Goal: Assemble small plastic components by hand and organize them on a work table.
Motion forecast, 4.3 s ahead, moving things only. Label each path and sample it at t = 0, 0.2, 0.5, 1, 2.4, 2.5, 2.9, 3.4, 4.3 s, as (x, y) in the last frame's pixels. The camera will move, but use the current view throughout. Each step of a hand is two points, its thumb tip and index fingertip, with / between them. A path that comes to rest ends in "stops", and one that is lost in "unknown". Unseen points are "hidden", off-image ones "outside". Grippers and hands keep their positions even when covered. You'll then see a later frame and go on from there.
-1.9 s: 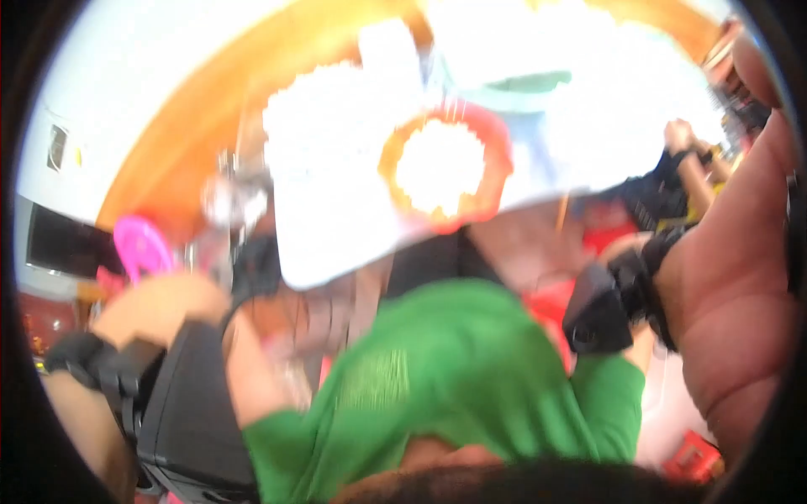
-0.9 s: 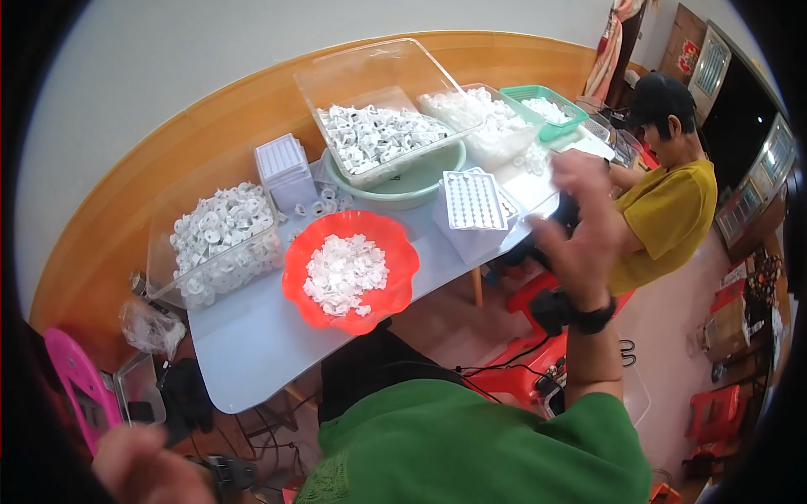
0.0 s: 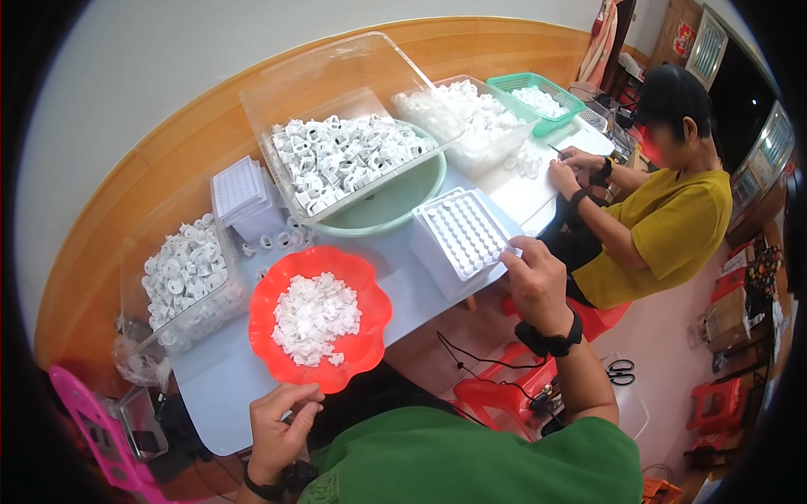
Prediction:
left hand: (314, 405)/(316, 389) (321, 399)/(321, 383) (322, 393)/(324, 378) (288, 395)/(290, 381) (270, 386)/(272, 377) (273, 386)/(275, 376) (268, 394)/(271, 384) (244, 368)/(249, 329) (258, 363)/(267, 337)
right hand: (513, 268)/(508, 256) (525, 260)/(524, 246) (523, 240)/(528, 229) (533, 242)/(540, 228) (355, 175)/(349, 166) (359, 182)/(351, 169) (357, 168)/(354, 162) (277, 358)/(254, 343) (360, 329)/(356, 324)

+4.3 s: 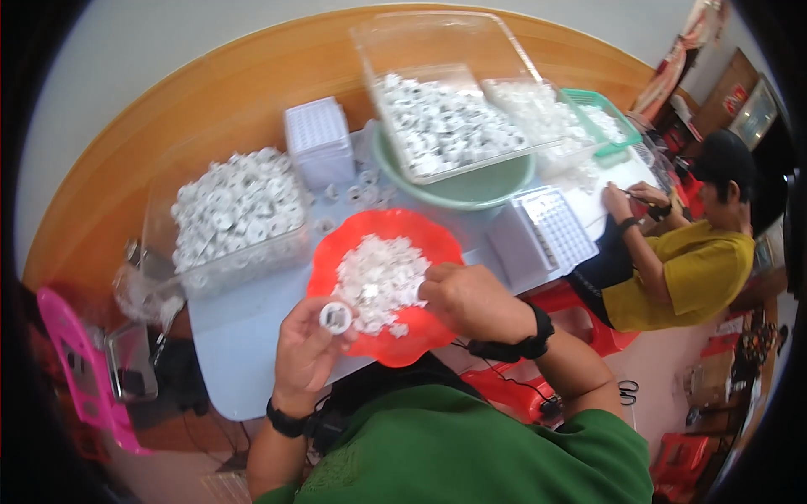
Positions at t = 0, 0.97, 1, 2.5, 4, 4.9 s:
round white plastic housing: (335, 318) (376, 316) (379, 315) (376, 314) (388, 317) (392, 330)
silver button cell battery: hidden hidden hidden (380, 315) (392, 320) (395, 330)
left hand: (328, 329)/(337, 300) (357, 316)/(371, 297) (359, 317)/(373, 298) (365, 321)/(374, 299) (377, 324)/(384, 307) (382, 332)/(392, 313)
right hand: (437, 304)/(434, 299) (550, 197)/(552, 197) (552, 196)/(553, 196) (384, 316)/(395, 310) (400, 323)/(405, 319) (406, 329)/(411, 313)

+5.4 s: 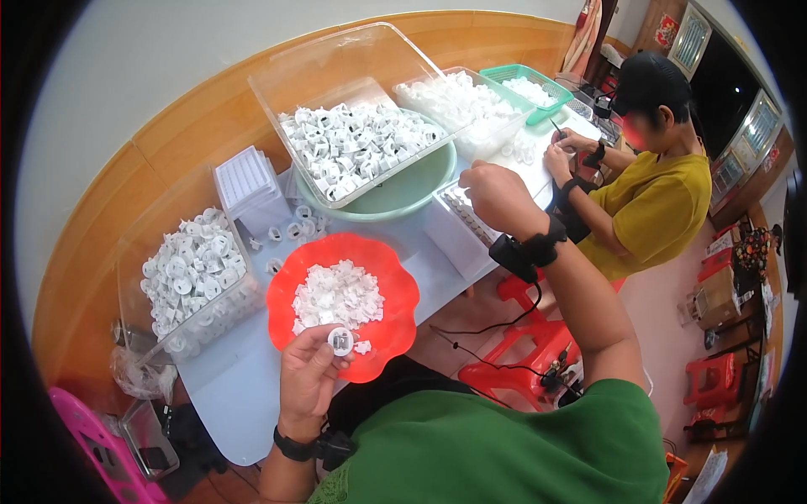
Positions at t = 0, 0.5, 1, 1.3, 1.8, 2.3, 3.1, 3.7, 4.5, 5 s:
round white plastic housing: (340, 341) (336, 342) (351, 337) (347, 345) (353, 347) (352, 343) (352, 344) (357, 353) (315, 350) (285, 362)
silver button cell battery: hidden hidden (374, 330) (350, 343) (356, 348) (356, 343) hidden hidden hidden hidden
left hand: (328, 345)/(337, 327) (322, 345)/(332, 331) (339, 345)/(347, 322) (336, 352)/(344, 330) (346, 355)/(349, 334) (345, 347)/(352, 331) (346, 351)/(351, 330) (355, 362)/(356, 336) (308, 359)/(307, 333) (278, 371)/(282, 349)
right hand: (476, 189)/(468, 187) (476, 190)/(472, 190) (385, 332)/(384, 323) (362, 344)/(361, 339) (367, 348)/(363, 341) (367, 341)/(363, 336) (359, 342)/(366, 332) (366, 358)/(364, 349) (377, 312)/(378, 306) (355, 321)/(353, 317)

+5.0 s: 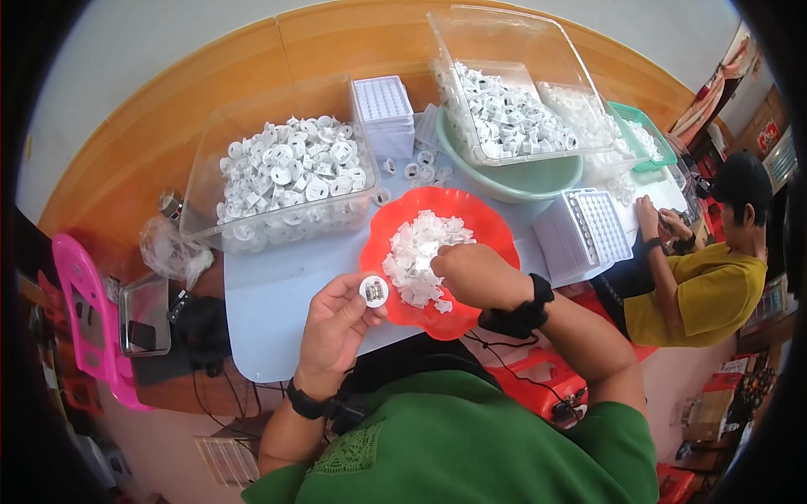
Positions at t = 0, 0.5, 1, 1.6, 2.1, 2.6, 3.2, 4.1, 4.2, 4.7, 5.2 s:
white plastic battery tray: (601, 227) (601, 227) (601, 227) (601, 227) (601, 227) (601, 227) (601, 227) (597, 230) (599, 229) (455, 242) (401, 103)
round white plastic housing: (373, 291) (380, 295) (398, 294) (426, 301) (427, 303) (424, 299) (422, 302) hidden hidden hidden hidden
small white plastic cover: hidden hidden (438, 277) (433, 300) (431, 304) hidden hidden hidden hidden hidden hidden
left hand: (363, 298)/(374, 277) (369, 301)/(378, 282) (386, 300)/(397, 280) (412, 306)/(426, 283) (418, 308)/(429, 285) (423, 308)/(428, 283) (415, 300)/(426, 280) (335, 262)/(346, 253) (340, 268)/(351, 259) (370, 295)/(381, 282) (338, 305)/(345, 295)
right hand: (447, 279)/(447, 274) (455, 298)/(455, 295) (448, 281)/(439, 271) (444, 301)/(441, 294) (444, 304)/(443, 300) (435, 303)/(444, 292) (438, 316)/(445, 298) (626, 250)/(627, 244) (630, 250)/(630, 246) (525, 248)/(517, 225) (422, 114)/(419, 107)

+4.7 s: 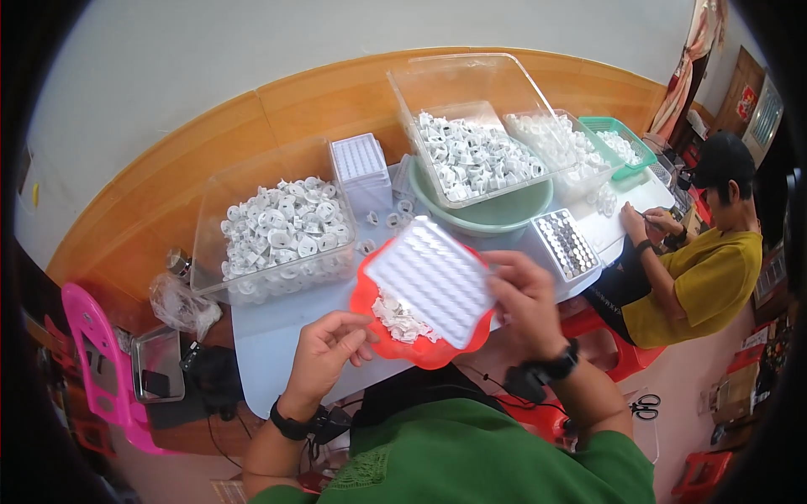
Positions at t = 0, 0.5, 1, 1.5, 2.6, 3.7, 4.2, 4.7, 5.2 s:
white plastic battery tray: (432, 281) (378, 158) (364, 160) (362, 153) stops
left hand: (361, 334)/(370, 322) (337, 346)/(343, 337) (343, 352)/(348, 345) (351, 354)/(353, 347) (347, 353)/(348, 345) (376, 327)/(369, 299) (357, 318)/(358, 297) (356, 323)/(347, 301) (346, 322)/(338, 300)
right hand: (495, 278)/(486, 258) (396, 168)/(393, 161) (390, 170)/(385, 163) (388, 167)/(380, 163) (365, 183)/(374, 167) (480, 343)/(479, 328) (485, 203)/(484, 199) (457, 179)/(453, 177) (476, 156)/(473, 158)

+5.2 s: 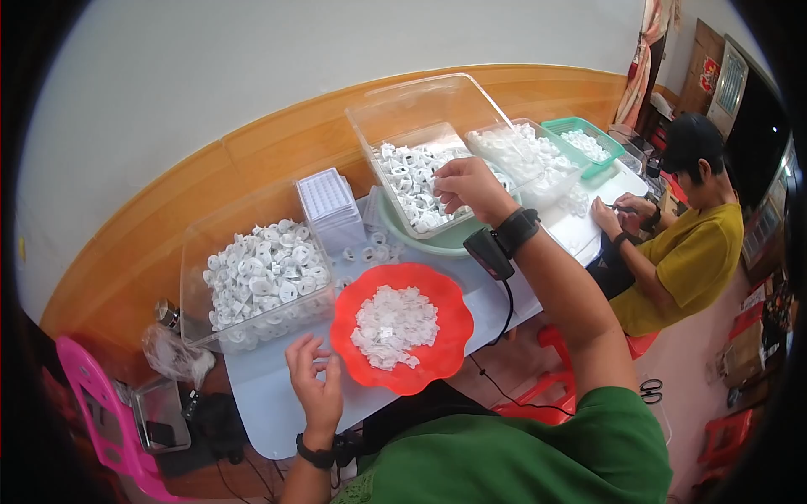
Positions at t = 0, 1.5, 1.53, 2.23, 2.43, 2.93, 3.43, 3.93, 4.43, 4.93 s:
round white plastic housing: (436, 185) (451, 353) (450, 353) (455, 354) (459, 356) (455, 359) (460, 362) (457, 372) (456, 377) (445, 370)
silver button cell battery: hidden hidden hidden hidden hidden hidden (477, 359) (460, 373) (459, 376) hidden
left hand: (333, 359)/(323, 340) (451, 363)/(450, 335) (452, 364)/(451, 335) (457, 367)/(456, 338) (460, 368)/(459, 340) (458, 370)/(457, 342) (464, 377)/(457, 353) (460, 388)/(458, 362) (457, 392)/(457, 367) (450, 384)/(445, 363)
right hand: (436, 183)/(434, 185) (561, 288)/(560, 282) (559, 287)/(557, 281) (556, 284)/(556, 281) (556, 283)/(556, 279) (553, 279)/(553, 281) (483, 364)/(489, 355) (470, 371)/(475, 367) (466, 377)/(472, 368) (531, 318)/(533, 314)

